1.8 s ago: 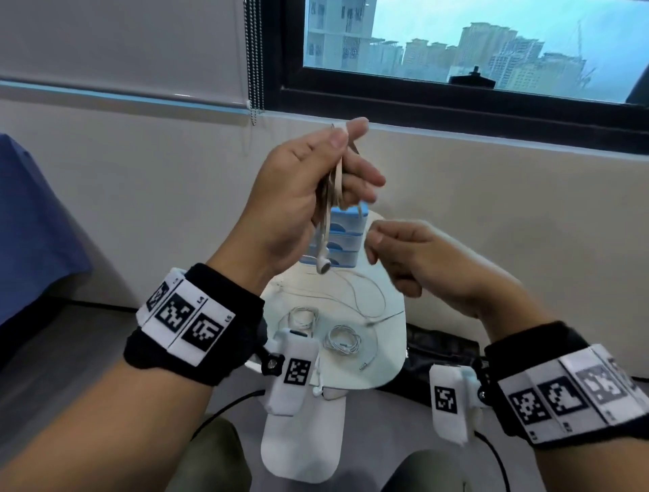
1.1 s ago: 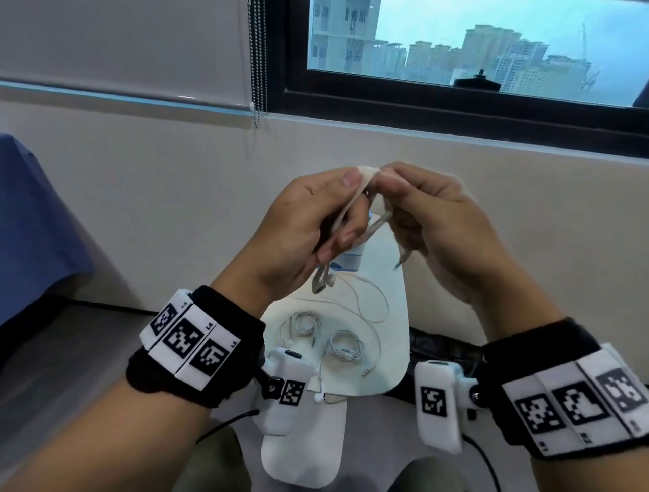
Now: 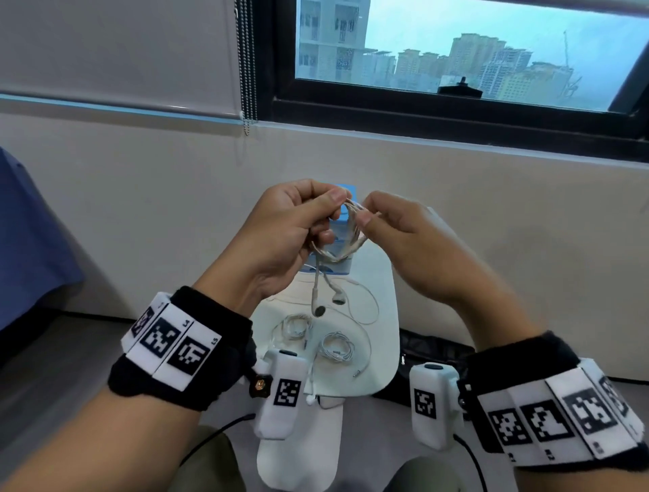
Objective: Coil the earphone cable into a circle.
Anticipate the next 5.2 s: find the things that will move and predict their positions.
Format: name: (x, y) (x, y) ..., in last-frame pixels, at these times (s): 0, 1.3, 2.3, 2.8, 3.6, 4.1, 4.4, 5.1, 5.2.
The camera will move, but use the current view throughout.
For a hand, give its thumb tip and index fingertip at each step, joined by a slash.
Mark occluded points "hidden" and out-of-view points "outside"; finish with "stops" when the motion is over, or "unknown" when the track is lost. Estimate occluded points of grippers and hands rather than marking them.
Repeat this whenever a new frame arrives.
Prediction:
beige wired earphones: (338, 235) (364, 229) (361, 231) (354, 231) (357, 221) (357, 234) (355, 241) (351, 233) (347, 238)
left hand: (339, 197)/(346, 202) (360, 195)/(363, 201) (354, 193)/(358, 204) (353, 197)/(353, 206) (350, 186)/(352, 192) (354, 205)/(360, 216) (362, 212)/(362, 214) (355, 204)/(364, 207) (353, 204)/(364, 211)
right hand: (358, 211)/(363, 237) (358, 237)/(355, 192) (371, 212)/(353, 212) (358, 235)/(352, 198) (351, 229)/(349, 193) (385, 198)/(377, 204) (361, 211)/(355, 210) (369, 219)/(366, 196) (363, 225)/(361, 198)

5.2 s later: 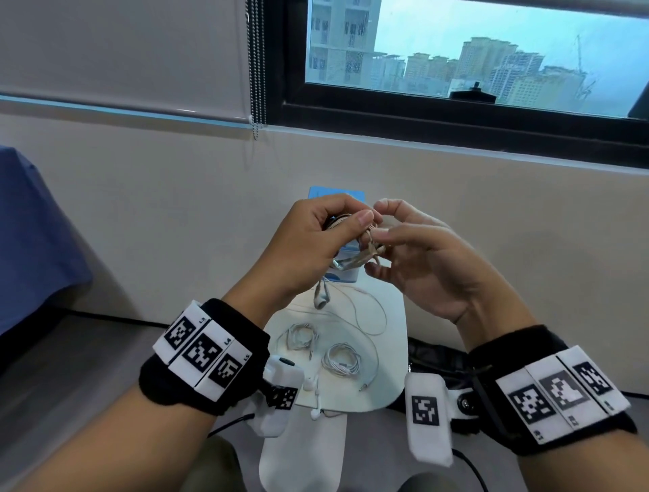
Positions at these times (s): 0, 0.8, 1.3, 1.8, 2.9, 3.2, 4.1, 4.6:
beige wired earphones: (357, 250) (339, 248) (339, 253) (337, 255) (338, 258) (333, 255) (338, 310) (282, 318)
left hand: (363, 214)/(375, 222) (360, 227)/(356, 226) (356, 233)/(358, 227) (357, 243)/(354, 240) (355, 243)/(352, 242) (338, 234)/(343, 232) (331, 289)/(340, 277) (281, 306)/(283, 304)
right hand: (374, 237)/(372, 208) (364, 231)/(374, 215) (361, 223)/(371, 209) (371, 234)/(372, 212) (370, 238)/(363, 241) (387, 235)/(384, 238) (361, 295)/(356, 285) (309, 316)/(307, 313)

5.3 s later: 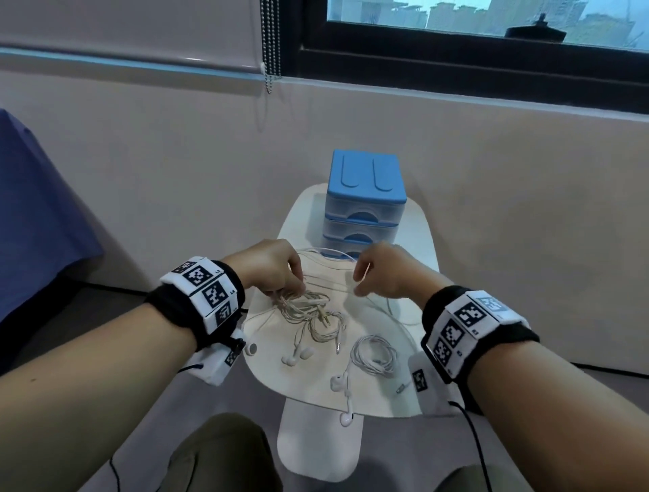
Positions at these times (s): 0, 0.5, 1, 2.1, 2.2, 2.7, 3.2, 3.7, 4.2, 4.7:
beige wired earphones: (302, 305) (308, 317) stops
white wired earphones: (335, 266) (376, 245) (452, 255) (456, 253) (440, 251) (357, 250) (367, 250) (415, 221) (454, 171) (483, 140)
left hand: (304, 289)/(299, 286) (338, 254)/(343, 235) (391, 310)/(396, 271) (476, 179)/(492, 191) (464, 163)/(490, 172) (368, 160)/(395, 152) (357, 129)/(382, 104) (354, 188)/(362, 188) (434, 200)/(439, 256) (375, 207)/(404, 246)
right hand: (357, 289)/(359, 283) (393, 208)/(401, 220) (520, 99)/(512, 118) (423, 332)/(413, 287) (410, 313)/(407, 318) (403, 307)/(385, 330) (387, 305)/(374, 353) (495, 165)/(468, 226) (519, 81)/(545, 122) (638, 47)/(598, 112)

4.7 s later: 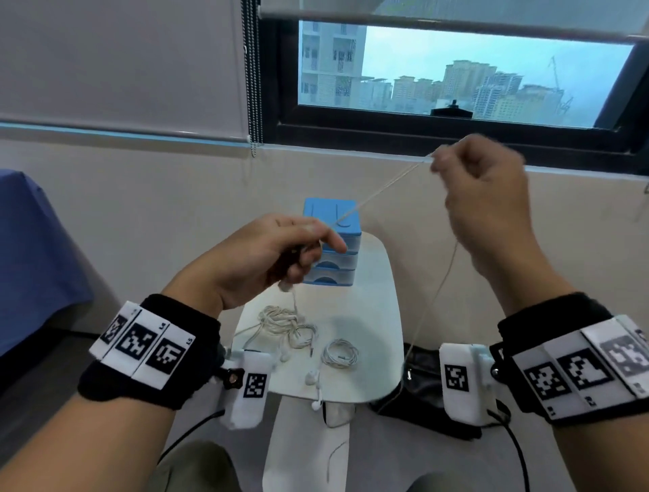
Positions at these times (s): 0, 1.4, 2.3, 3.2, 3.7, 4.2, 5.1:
white wired earphones: (383, 189) (387, 216) (390, 205) (368, 204) (300, 232) (344, 216) (336, 232)
left hand: (321, 229)/(339, 252) (315, 237)/(323, 251) (306, 235)/(316, 246) (334, 208)/(324, 240) (280, 180)/(307, 174) (334, 212)/(368, 229) (335, 199)/(355, 192)
right hand: (438, 145)/(433, 173) (465, 198)/(452, 195) (447, 193)/(433, 199) (396, 193)/(411, 213) (335, 278)/(345, 296) (375, 194)/(381, 221) (354, 269)/(365, 289)

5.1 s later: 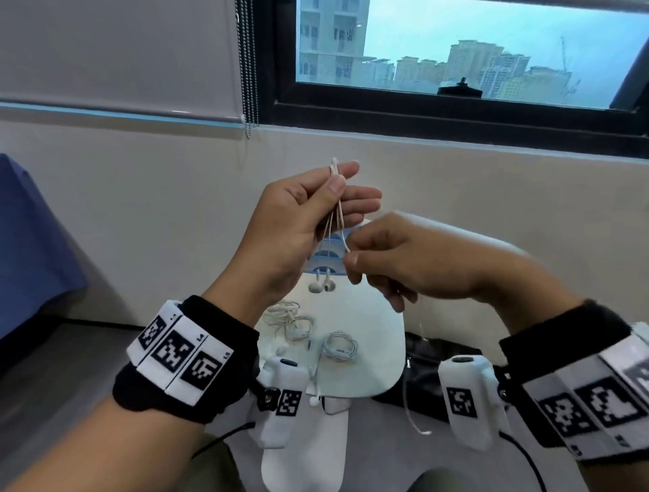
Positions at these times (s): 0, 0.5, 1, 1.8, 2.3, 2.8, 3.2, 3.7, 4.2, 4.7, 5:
white wired earphones: (335, 218) (342, 213) (346, 212) (337, 214) (325, 249) (324, 264) (326, 259) (337, 251) (329, 244) (335, 245) (337, 243)
left hand: (334, 182)/(357, 174) (341, 165)/(376, 166) (349, 184)/(380, 206) (343, 180)/(373, 185) (331, 170)/(347, 259) (324, 227)/(331, 237) (329, 237)/(331, 235) (337, 229)/(336, 227) (326, 224)/(331, 225) (338, 227)/(341, 234) (344, 219)/(339, 228)
right hand: (354, 260)/(366, 282) (366, 194)/(368, 228) (400, 159)/(394, 184) (378, 198)/(381, 227) (332, 238)/(328, 250) (324, 232)/(337, 246) (345, 225)/(348, 241) (350, 224)/(345, 237) (336, 234)/(341, 209) (348, 237)/(335, 229) (360, 210)/(356, 217)

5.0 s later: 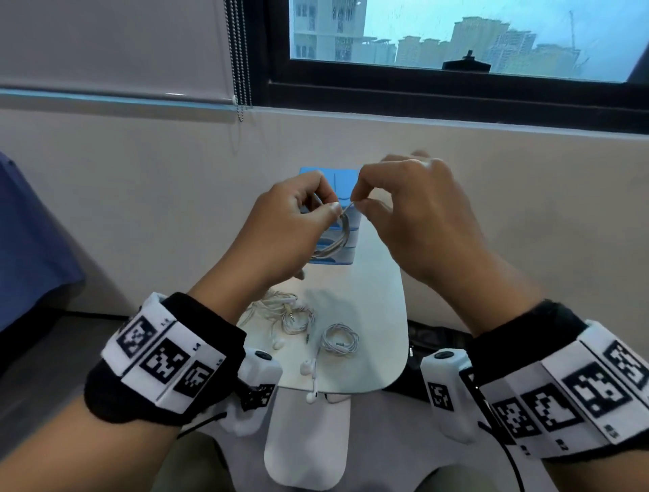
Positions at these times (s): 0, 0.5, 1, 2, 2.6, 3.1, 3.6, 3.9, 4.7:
white wired earphones: (333, 231) (335, 221) (347, 224) (322, 254) (336, 249) (337, 231) (339, 221) (349, 215) (335, 240)
left hand: (340, 204)/(335, 215) (341, 183)/(334, 197) (352, 186)/(353, 200) (341, 229)/(336, 239) (354, 230)/(353, 233) (339, 204)/(343, 212) (348, 192)/(343, 192) (352, 184)/(349, 180) (343, 215)/(339, 221)
right hand: (359, 195)/(354, 202) (344, 206)/(338, 198) (363, 205)/(363, 175) (355, 249)/(345, 239) (352, 255)/(348, 234) (352, 206)/(347, 191) (362, 207)/(365, 187) (357, 208)/(359, 177) (375, 247)/(346, 210)

